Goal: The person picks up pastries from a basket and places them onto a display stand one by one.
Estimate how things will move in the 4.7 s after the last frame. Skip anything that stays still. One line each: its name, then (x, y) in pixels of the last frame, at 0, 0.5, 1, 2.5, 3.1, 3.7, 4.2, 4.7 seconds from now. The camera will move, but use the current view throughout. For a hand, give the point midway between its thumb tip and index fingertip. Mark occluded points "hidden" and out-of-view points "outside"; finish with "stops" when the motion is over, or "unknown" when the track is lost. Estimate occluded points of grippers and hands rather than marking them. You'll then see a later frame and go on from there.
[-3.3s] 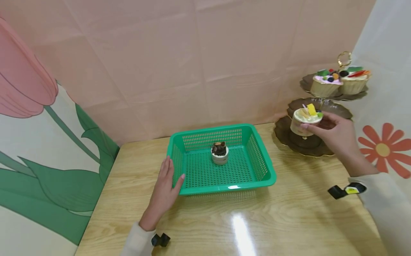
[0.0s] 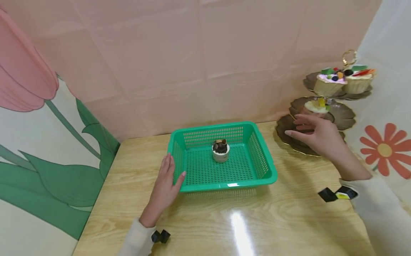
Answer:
chocolate-topped cup cake: (220, 151) (220, 151) (220, 151) (220, 151) (221, 150) (220, 148) (220, 143) (221, 139)
right hand: (298, 125) (264, 125) (242, 126) (229, 141) (229, 148) (229, 146) (228, 142) (230, 139)

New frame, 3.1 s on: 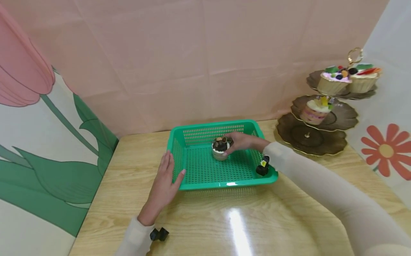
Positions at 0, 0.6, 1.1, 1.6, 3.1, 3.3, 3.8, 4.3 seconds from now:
chocolate-topped cup cake: (221, 149) (220, 146) (220, 142) (222, 138) (266, 138) (277, 141) (309, 141) (337, 137)
right hand: (230, 146) (229, 144) (229, 140) (231, 137) (277, 137) (288, 140) (322, 140) (351, 135)

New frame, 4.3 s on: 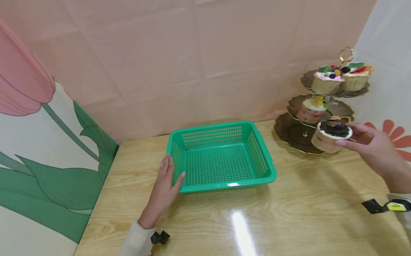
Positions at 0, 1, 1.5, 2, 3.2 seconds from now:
chocolate-topped cup cake: (332, 135) (348, 124) (348, 120) (347, 115) (339, 112)
right hand: (346, 133) (362, 123) (361, 116) (363, 111) (353, 105)

